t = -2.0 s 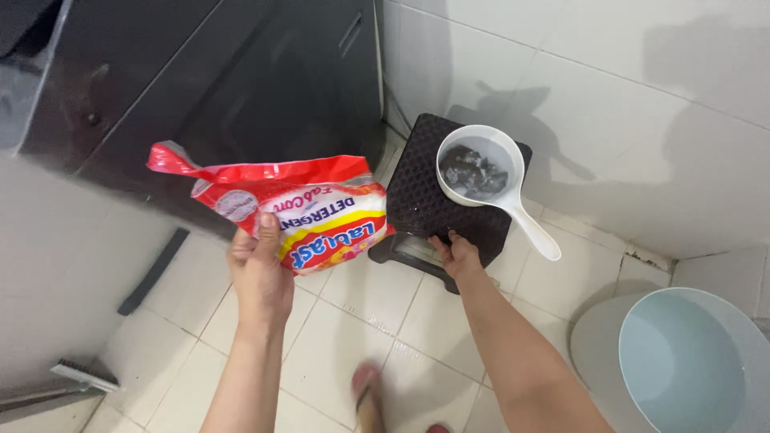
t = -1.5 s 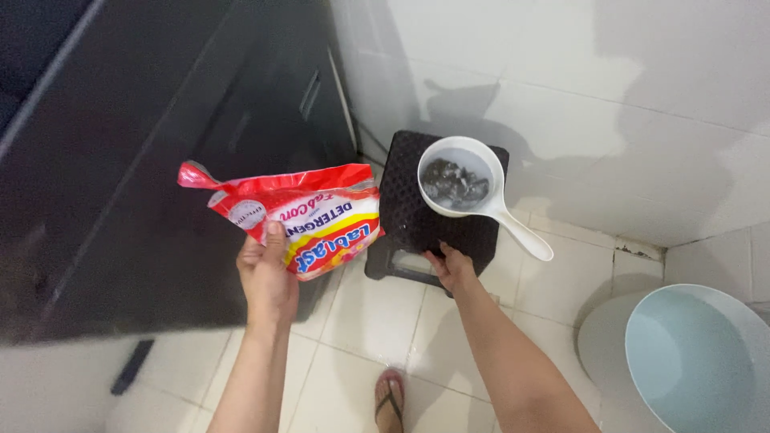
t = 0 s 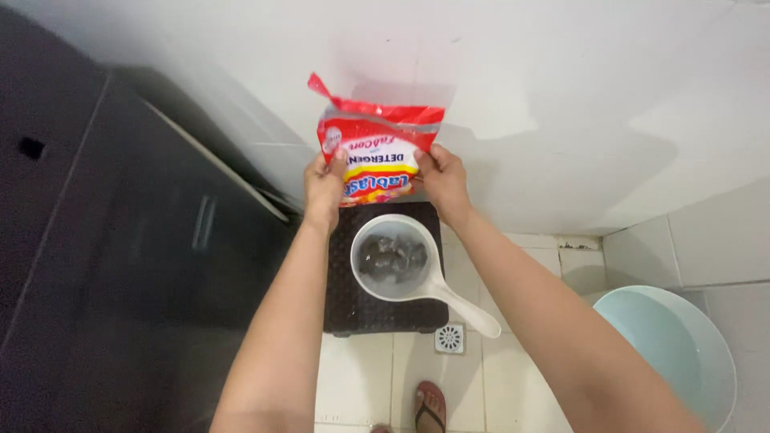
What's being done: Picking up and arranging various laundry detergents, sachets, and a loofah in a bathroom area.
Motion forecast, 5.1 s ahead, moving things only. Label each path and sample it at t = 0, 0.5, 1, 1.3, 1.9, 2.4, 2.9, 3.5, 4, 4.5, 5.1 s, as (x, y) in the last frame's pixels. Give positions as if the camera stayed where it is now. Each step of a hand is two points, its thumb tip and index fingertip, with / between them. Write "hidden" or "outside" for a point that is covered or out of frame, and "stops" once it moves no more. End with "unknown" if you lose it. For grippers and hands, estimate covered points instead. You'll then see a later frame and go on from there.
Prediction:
red detergent bag: (378, 154) (391, 142) (395, 202) stops
left hand: (342, 149)/(349, 150) (352, 148)/(345, 136) (317, 131)/(316, 126) (348, 104)/(336, 95) (476, 23)/outside unknown
right hand: (418, 150)/(410, 149) (431, 147)/(423, 150) (449, 139)/(450, 141) (490, 116)/(482, 126) (765, 21)/(687, 56) unknown

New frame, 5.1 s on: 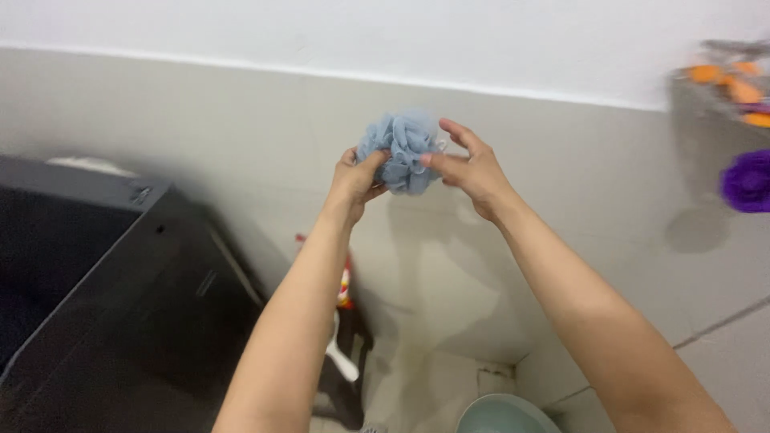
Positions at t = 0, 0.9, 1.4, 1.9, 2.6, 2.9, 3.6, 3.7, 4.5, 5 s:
blue mesh loofah: (402, 153) (281, 252) (285, 296) (294, 313) (305, 320) (312, 323) (312, 323) (312, 323) hidden hidden
left hand: (387, 152)/(373, 147) (306, 262)/(292, 245) (291, 305)/(292, 306) (295, 323)/(292, 321) (308, 342)/(310, 339) (310, 346)/(301, 334) (328, 265)/(314, 250) (335, 263)/(324, 249) (452, 216)/(447, 191) (627, 191)/(627, 140)
right hand: (428, 150)/(442, 122) (319, 260)/(321, 244) (362, 341)/(364, 332) (370, 360)/(373, 341) (350, 372)/(362, 361) (361, 371)/(377, 354) (413, 320)/(433, 304) (426, 319)/(447, 303) (734, 252)/(741, 234) outside

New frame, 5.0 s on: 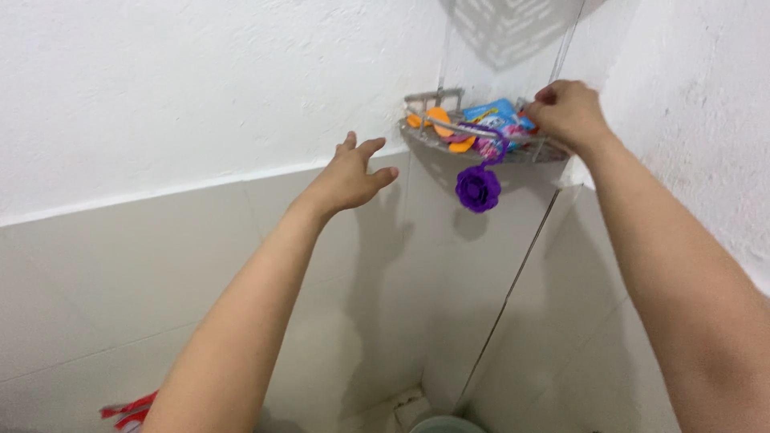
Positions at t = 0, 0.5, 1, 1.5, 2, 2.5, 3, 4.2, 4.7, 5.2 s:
blue Downy sachet: (496, 123) (498, 114) (486, 119) (528, 77) (522, 68) (495, 38) (470, 53) (290, 221) (200, 376) outside
blue Downy sachet: hidden hidden hidden (550, 26) outside outside (515, 46) (305, 256) (216, 398) outside
left hand: (397, 174)/(382, 142) (475, 124)/(467, 89) (470, 135)/(452, 106) (488, 132)/(471, 104) (497, 91)/(490, 80) (475, 59)/(461, 54) (470, 64)/(477, 53) (305, 271)/(289, 260) (98, 430)/(125, 430) outside
right hand: (529, 110)/(542, 103) (500, 132)/(534, 121) (483, 130)/(499, 124) (538, 68)/(550, 57) (560, 55)/(543, 52) (605, 45)/(610, 36) (532, 66)/(527, 65) (309, 238)/(308, 234) (228, 378)/(230, 373) outside

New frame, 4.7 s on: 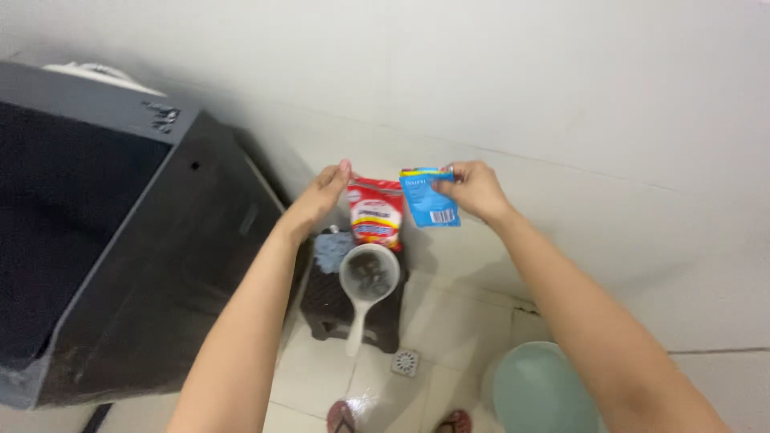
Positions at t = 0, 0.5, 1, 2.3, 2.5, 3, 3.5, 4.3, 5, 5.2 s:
blue Downy sachet: (423, 172) (392, 216) (399, 213) hidden hidden hidden hidden hidden hidden hidden
blue Downy sachet: (431, 200) (388, 232) (391, 228) (357, 247) (357, 247) (357, 247) hidden hidden hidden hidden
left hand: (346, 165)/(352, 172) (316, 223)/(323, 228) (313, 233)/(319, 235) (339, 227)/(314, 204) (341, 219)/(316, 193) (393, 178)/(363, 149) (606, 134)/(566, 89) unknown
right hand: (437, 187)/(438, 183) (402, 226)/(402, 225) (407, 220)/(405, 222) (417, 238)/(429, 228) (435, 233)/(450, 222) (522, 232)/(530, 211) outside unknown

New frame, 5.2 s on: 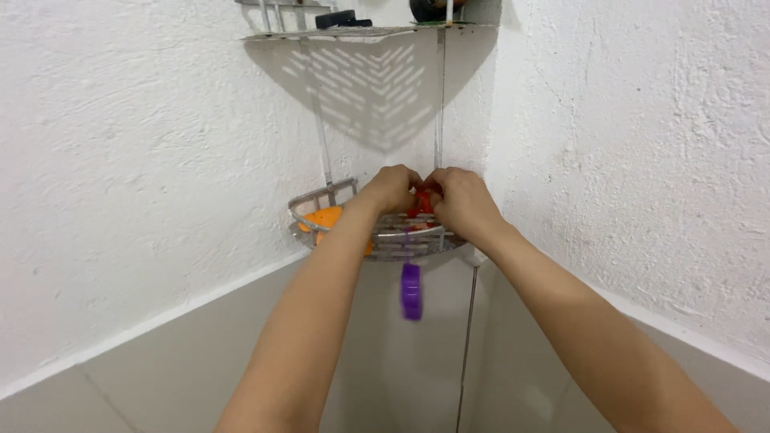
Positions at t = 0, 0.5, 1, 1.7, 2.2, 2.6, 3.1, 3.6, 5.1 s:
dark orange soap pieces: (421, 201) (427, 201) (424, 212) (423, 206) (418, 207) (426, 210) (432, 210) hidden (360, 215)
left hand: (413, 209)/(421, 190) (434, 212)/(411, 186) (435, 206)/(406, 180) (430, 224)/(411, 209) (417, 227)/(402, 210) (410, 224)/(411, 199) (442, 220)/(419, 214) (438, 231)/(417, 202) (353, 199)/(345, 185)
right hand: (434, 193)/(429, 186) (445, 201)/(438, 194) (444, 203)/(440, 199) (440, 210)/(444, 208) (435, 208)/(436, 206) (431, 208)/(445, 203) (430, 161)/(426, 160) (425, 161)/(424, 160) (376, 244)/(386, 232)

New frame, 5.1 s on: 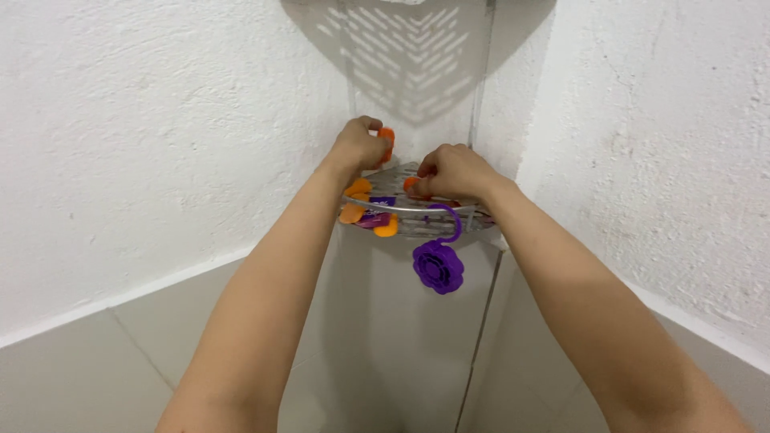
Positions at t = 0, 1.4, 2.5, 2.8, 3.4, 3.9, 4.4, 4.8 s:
dark orange soap pieces: (397, 162) (435, 123) (506, 176) (500, 183) (517, 223) (404, 306) (293, 376) outside
pale soap sliver: hidden hidden (484, 181) (477, 188) (500, 174) (372, 262) (317, 387) outside
left hand: (389, 144)/(381, 128) (384, 156)/(368, 147) (464, 135)/(451, 151) (476, 132)/(456, 153) (436, 139)/(439, 130) (376, 254)/(384, 253) (276, 367)/(304, 355) outside
right hand: (412, 195)/(424, 182) (434, 99)/(432, 114) (482, 183)/(497, 177) (475, 192)/(497, 183) (506, 185)/(503, 200) (387, 263)/(385, 291) (276, 364)/(282, 356) outside

